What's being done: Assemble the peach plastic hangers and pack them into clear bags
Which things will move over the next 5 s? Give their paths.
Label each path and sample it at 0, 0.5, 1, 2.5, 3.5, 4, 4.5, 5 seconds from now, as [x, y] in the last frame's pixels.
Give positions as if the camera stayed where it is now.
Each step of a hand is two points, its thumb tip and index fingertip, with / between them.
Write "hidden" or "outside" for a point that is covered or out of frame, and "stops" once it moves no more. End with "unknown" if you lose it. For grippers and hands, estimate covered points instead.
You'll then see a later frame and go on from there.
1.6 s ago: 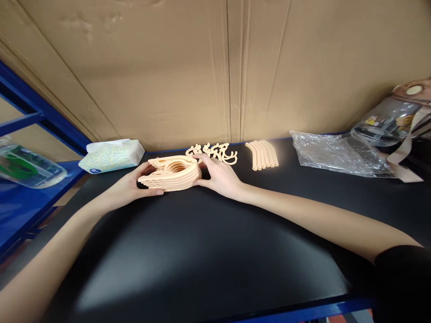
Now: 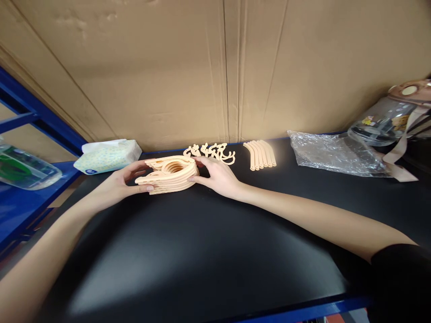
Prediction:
left hand: [156, 186]/[156, 165] [160, 192]/[156, 167] [158, 190]/[157, 166] [158, 183]/[155, 162] [237, 230]/[241, 197] [233, 201]/[232, 181] stops
right hand: [188, 179]/[189, 159] [188, 185]/[191, 165] [188, 183]/[191, 165] [189, 183]/[193, 168] [239, 195]/[229, 184] [246, 196]/[235, 182] [256, 176]/[251, 172] [274, 157]/[277, 163]

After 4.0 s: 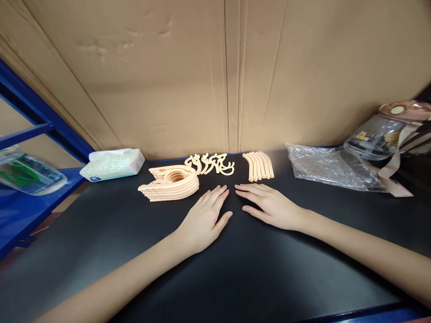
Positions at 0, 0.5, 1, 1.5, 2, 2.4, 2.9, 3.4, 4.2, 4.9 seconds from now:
peach curved hanger arm: [269, 162] [269, 162] [270, 163] [273, 161] [277, 158] [245, 202] [241, 217] [242, 222] stops
peach curved hanger arm: [265, 163] [265, 163] [267, 164] [270, 162] [274, 159] [245, 196] [240, 212] [240, 216] stops
left hand: [230, 213]/[231, 192] [228, 211]/[232, 193] [228, 211]/[230, 193] [228, 211]/[230, 193] [228, 212]/[230, 194] [241, 225]/[233, 188] [229, 219]/[232, 214] [227, 226]/[230, 220] [219, 207]/[221, 202] [219, 207]/[222, 197]
right hand: [244, 209]/[233, 193] [254, 189]/[249, 184] [272, 169]/[275, 175] [277, 168]/[282, 169] [287, 165]/[292, 171] [257, 202]/[257, 200] [251, 216]/[248, 212] [251, 224]/[248, 218] [248, 194]/[247, 192] [227, 173]/[231, 176]

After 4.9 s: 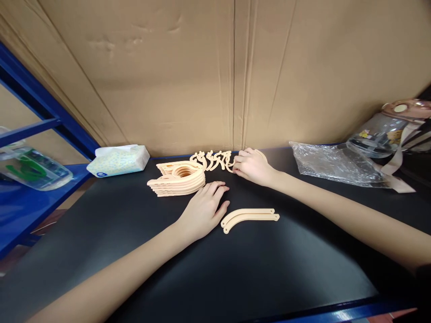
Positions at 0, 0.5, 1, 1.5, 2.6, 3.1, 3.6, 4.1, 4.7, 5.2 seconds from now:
peach plastic hanger hook: [230, 168] [241, 184] [255, 196] stops
peach S-shaped hanger connector: [213, 161] [213, 161] [213, 161] [213, 161] [221, 166] [226, 180] [226, 191] stops
left hand: [227, 201]/[230, 191] [228, 201]/[230, 191] [227, 201]/[229, 192] [229, 193]/[227, 190] [234, 186]/[225, 182] [216, 202]/[227, 192] [207, 215]/[226, 203] [208, 214]/[224, 206] [211, 213]/[225, 203] [210, 209]/[219, 200]
right hand: [233, 168]/[237, 172] [248, 187]/[250, 189] [269, 201]/[264, 203] [269, 202]/[264, 203] [269, 203]/[264, 203] [269, 202]/[263, 202] [258, 189]/[252, 189] [232, 182]/[224, 178] [235, 183]/[233, 182] [237, 187]/[239, 188]

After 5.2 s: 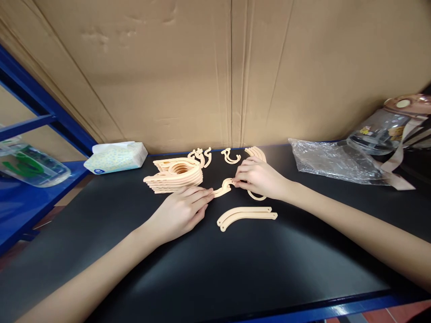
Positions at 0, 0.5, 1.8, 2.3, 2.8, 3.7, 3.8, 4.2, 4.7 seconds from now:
peach curved hanger arm: [247, 215] [247, 215] [251, 220] [252, 219] [254, 219] [229, 209] [211, 212] [211, 203] [216, 209]
peach plastic hanger hook: [253, 196] [253, 196] [259, 194] [260, 197] [254, 179] stops
left hand: [206, 206]/[216, 197] [206, 205]/[215, 195] [235, 221]/[245, 208] [236, 219]/[233, 221] [238, 220]/[236, 220] [223, 191]/[223, 192] [219, 187]/[221, 191] [225, 194]/[226, 198] [229, 206]/[227, 206]
right hand: [234, 184]/[236, 185] [235, 190]/[237, 188] [269, 187]/[252, 190] [262, 185]/[258, 188] [255, 185]/[259, 185] [256, 186]/[255, 178] [255, 186]/[254, 177] [255, 188]/[249, 181] [253, 189]/[253, 183]

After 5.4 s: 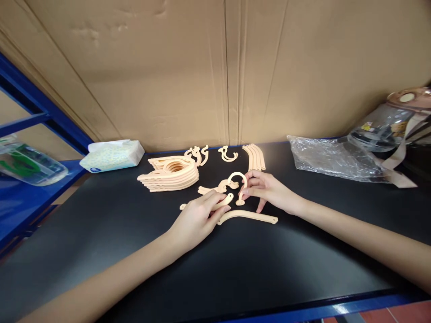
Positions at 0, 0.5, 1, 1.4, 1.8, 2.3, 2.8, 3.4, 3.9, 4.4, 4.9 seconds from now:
left hand: [227, 206]/[227, 207] [231, 204]/[225, 211] [230, 207]/[231, 208] [230, 208]/[235, 204] [231, 211]/[240, 199] [231, 212]/[241, 202] [233, 211]/[242, 200] [234, 211]/[242, 200] [232, 210]/[241, 200] [231, 207]/[240, 197] [229, 206]/[233, 205]
right hand: [240, 192]/[245, 186] [243, 187]/[245, 181] [245, 183]/[242, 173] [243, 186]/[240, 176] [244, 192]/[241, 179] [244, 194]/[241, 177] [245, 192]/[242, 175] [244, 192]/[241, 174] [245, 191]/[241, 171] stops

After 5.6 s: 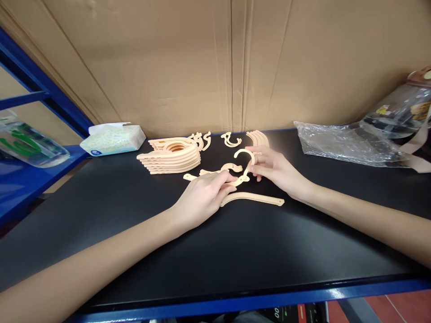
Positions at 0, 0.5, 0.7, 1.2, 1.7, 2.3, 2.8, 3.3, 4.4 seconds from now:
peach curved hanger arm: [220, 187] [218, 191] [216, 192] [212, 191] [210, 196] [207, 199] [206, 201] [207, 204] [211, 203]
peach curved hanger arm: [252, 196] [252, 196] [252, 196] [246, 198] [242, 194] [252, 188] [253, 190] [254, 189] [254, 194]
peach plastic hanger hook: [251, 161] [251, 161] [248, 162] [233, 154] [233, 159] [233, 160] [232, 163] [236, 167] [242, 168]
left hand: [231, 185]/[235, 185] [233, 188]/[240, 174] [232, 190]/[238, 182] [232, 178]/[228, 176] [232, 180]/[232, 174] [235, 177]/[235, 184] [233, 179]/[236, 185] [236, 186]/[237, 188] [237, 186]/[239, 196]
right hand: [247, 168]/[244, 151] [245, 170]/[246, 152] [246, 168]/[245, 152] [239, 208]/[236, 197] [248, 192]/[241, 197] [240, 192]/[252, 194] [241, 192]/[250, 193] [239, 194]/[249, 193] [240, 196]/[256, 198]

